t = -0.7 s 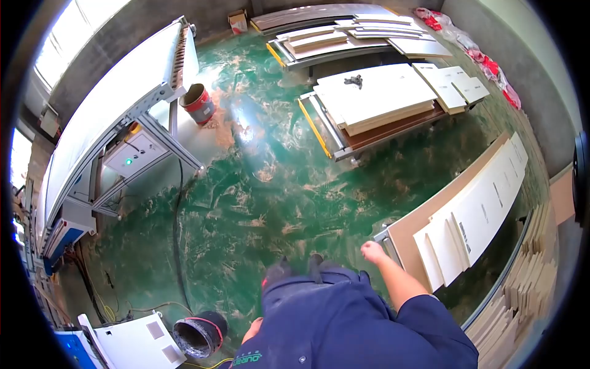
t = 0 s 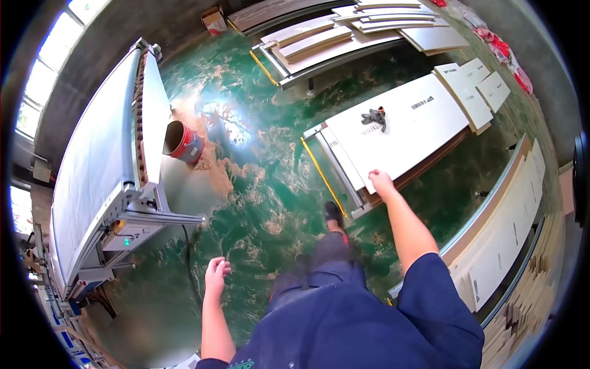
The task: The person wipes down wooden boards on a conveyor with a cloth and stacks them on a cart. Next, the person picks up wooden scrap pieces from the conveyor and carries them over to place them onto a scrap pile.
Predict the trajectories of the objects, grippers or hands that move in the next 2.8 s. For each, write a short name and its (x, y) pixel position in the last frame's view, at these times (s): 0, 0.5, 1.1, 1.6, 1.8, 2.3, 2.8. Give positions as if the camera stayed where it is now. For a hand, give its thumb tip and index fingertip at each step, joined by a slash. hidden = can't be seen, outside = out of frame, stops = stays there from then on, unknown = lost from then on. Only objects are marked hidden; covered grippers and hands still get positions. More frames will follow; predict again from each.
dark patterned cloth: (374, 118) (376, 121) (244, 246) (256, 222) (243, 257) (230, 287) (228, 315)
left hand: (223, 265)/(225, 263) (249, 284)/(251, 288) (263, 286)/(263, 286) (355, 326)/(356, 324) (352, 316)/(354, 313) (320, 355)/(322, 352) (325, 347)/(328, 343)
right hand: (370, 177)/(369, 176) (373, 124)/(376, 124) (246, 229)/(247, 232) (254, 228)/(254, 227) (242, 259)/(243, 257) (223, 293)/(223, 289) (229, 323)/(228, 320)

